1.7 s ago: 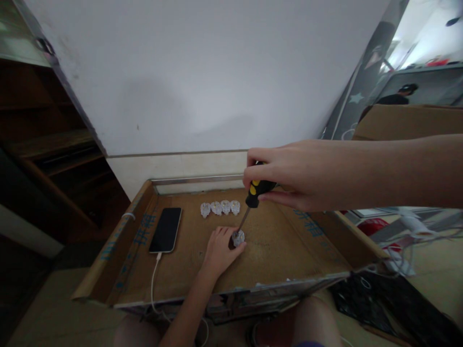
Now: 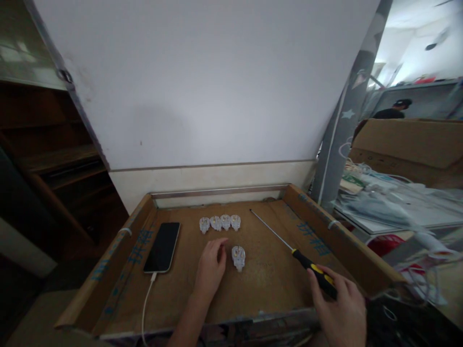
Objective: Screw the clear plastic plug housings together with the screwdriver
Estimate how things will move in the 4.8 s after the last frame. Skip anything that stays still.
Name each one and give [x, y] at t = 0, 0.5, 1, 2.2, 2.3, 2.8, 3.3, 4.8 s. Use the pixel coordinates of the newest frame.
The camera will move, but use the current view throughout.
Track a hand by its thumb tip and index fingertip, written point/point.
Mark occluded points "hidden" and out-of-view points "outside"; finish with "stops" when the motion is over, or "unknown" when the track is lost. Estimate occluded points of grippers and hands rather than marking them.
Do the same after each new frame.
black and yellow screwdriver: [298, 255] [279, 255] stops
white plastic plug body: [239, 257] [239, 257] [237, 251] [233, 246] [235, 250] stops
clear plastic plug cover: [239, 255] [239, 255] [237, 249] [236, 237] [240, 235] [245, 236] [255, 237] [244, 235]
left hand: [221, 249]/[229, 242] [217, 248]/[222, 237] [220, 256]/[222, 240] [238, 256]/[234, 232] [233, 247]/[233, 236] [232, 245]/[236, 243] [236, 247]/[238, 248] [226, 236]/[229, 234]
right hand: [311, 274]/[316, 268] [271, 275]/[273, 259] [236, 256]/[233, 242] [236, 237]/[238, 225] [237, 235]/[239, 226] [238, 230]/[238, 229] [246, 228]/[249, 229] [244, 237]/[246, 232]

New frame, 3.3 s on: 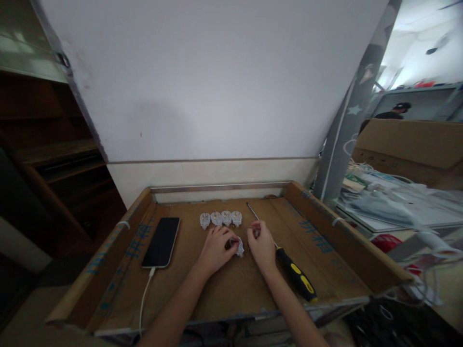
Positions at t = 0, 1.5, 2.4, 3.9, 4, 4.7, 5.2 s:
clear plastic plug cover: [256, 232] [245, 230] [240, 226] [238, 230] [237, 230] [244, 230] [244, 225]
left hand: [237, 242]/[239, 243] [227, 231]/[230, 229] [226, 226]/[228, 224] [230, 229]/[232, 219] [231, 229]/[232, 219] [236, 232]/[236, 230] [231, 223]/[234, 217]
right hand: [247, 224]/[251, 225] [245, 233]/[247, 228] [238, 229]/[240, 221] [237, 227]/[237, 224] [236, 227]/[236, 225] [248, 222]/[247, 221] [245, 224]/[245, 217]

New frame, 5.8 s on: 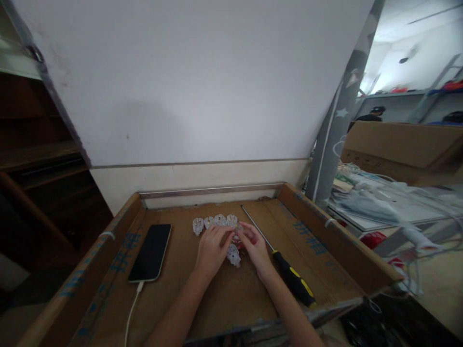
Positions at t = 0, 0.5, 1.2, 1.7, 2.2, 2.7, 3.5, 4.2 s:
left hand: [232, 235]/[234, 233] [230, 235]/[234, 229] [230, 237]/[232, 221] [231, 237]/[230, 222] [230, 236]/[228, 223] [230, 237]/[230, 223] [229, 236]/[230, 224] [235, 253]/[239, 244]
right hand: [236, 230]/[237, 225] [236, 231]/[235, 226] [236, 232]/[235, 228] [237, 231]/[235, 228] [237, 231]/[235, 228] [236, 231]/[234, 228] [235, 232]/[233, 230] [250, 227]/[251, 223]

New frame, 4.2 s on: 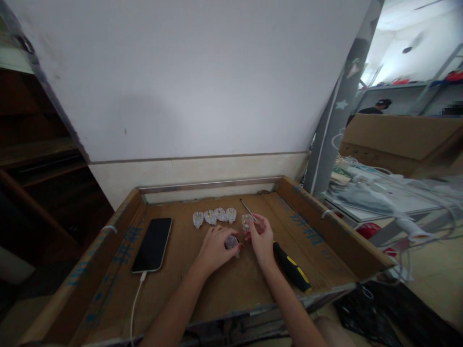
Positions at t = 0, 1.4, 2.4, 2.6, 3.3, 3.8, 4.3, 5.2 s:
clear plastic plug cover: [247, 225] [248, 223] [235, 225] [236, 226] [235, 225] [235, 225] [236, 226] [243, 227]
left hand: [235, 243]/[239, 234] [232, 220]/[239, 218] [233, 222]/[233, 223] [234, 222]/[233, 224] [234, 223]/[232, 225] [233, 222]/[230, 219] [231, 220]/[232, 216] [230, 228]/[233, 220]
right hand: [250, 218]/[251, 215] [250, 216]/[252, 214] [233, 229]/[236, 216] [231, 231]/[234, 217] [230, 234]/[234, 218] [230, 232]/[234, 218] [241, 222]/[235, 218] [244, 221]/[238, 221]

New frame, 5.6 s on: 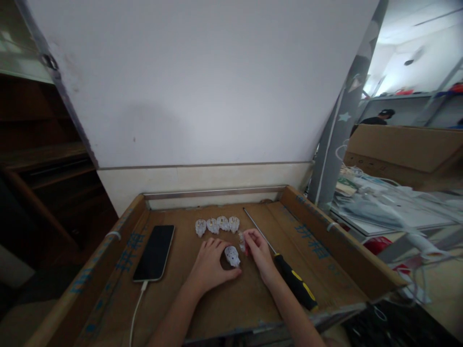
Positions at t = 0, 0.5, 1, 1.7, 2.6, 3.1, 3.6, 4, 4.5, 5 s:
white plastic plug body: [232, 255] [230, 248] [231, 245] [228, 240] [226, 237] [230, 239] [231, 243] stops
clear plastic plug cover: [243, 241] [238, 243] [236, 244] [229, 240] [228, 238] [232, 240] [233, 243] stops
left hand: [238, 273]/[234, 249] [233, 262]/[232, 238] [232, 259]/[233, 235] [226, 243]/[228, 231] [227, 241]/[226, 229] [232, 245]/[231, 232] [230, 242]/[230, 235] [230, 244]/[231, 235] [227, 240]/[228, 234] [225, 239]/[227, 234]
right hand: [244, 232]/[241, 233] [236, 241]/[236, 244] [233, 242]/[232, 240] [233, 243]/[231, 234] [234, 246]/[229, 234] [237, 244]/[231, 238] [239, 242]/[234, 237] [238, 243]/[232, 237] stops

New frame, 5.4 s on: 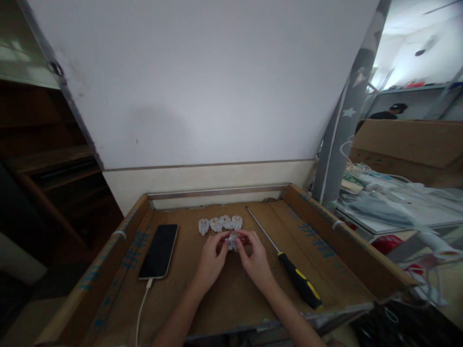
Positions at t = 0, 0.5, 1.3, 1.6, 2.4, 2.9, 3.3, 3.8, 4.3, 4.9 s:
left hand: [226, 242]/[230, 233] [233, 243]/[236, 233] [230, 251]/[232, 233] [233, 254]/[231, 233] [226, 249]/[231, 234] [226, 249]/[232, 236] [231, 254]/[234, 237] [229, 249]/[232, 236] [229, 245]/[233, 233] [227, 240]/[228, 232]

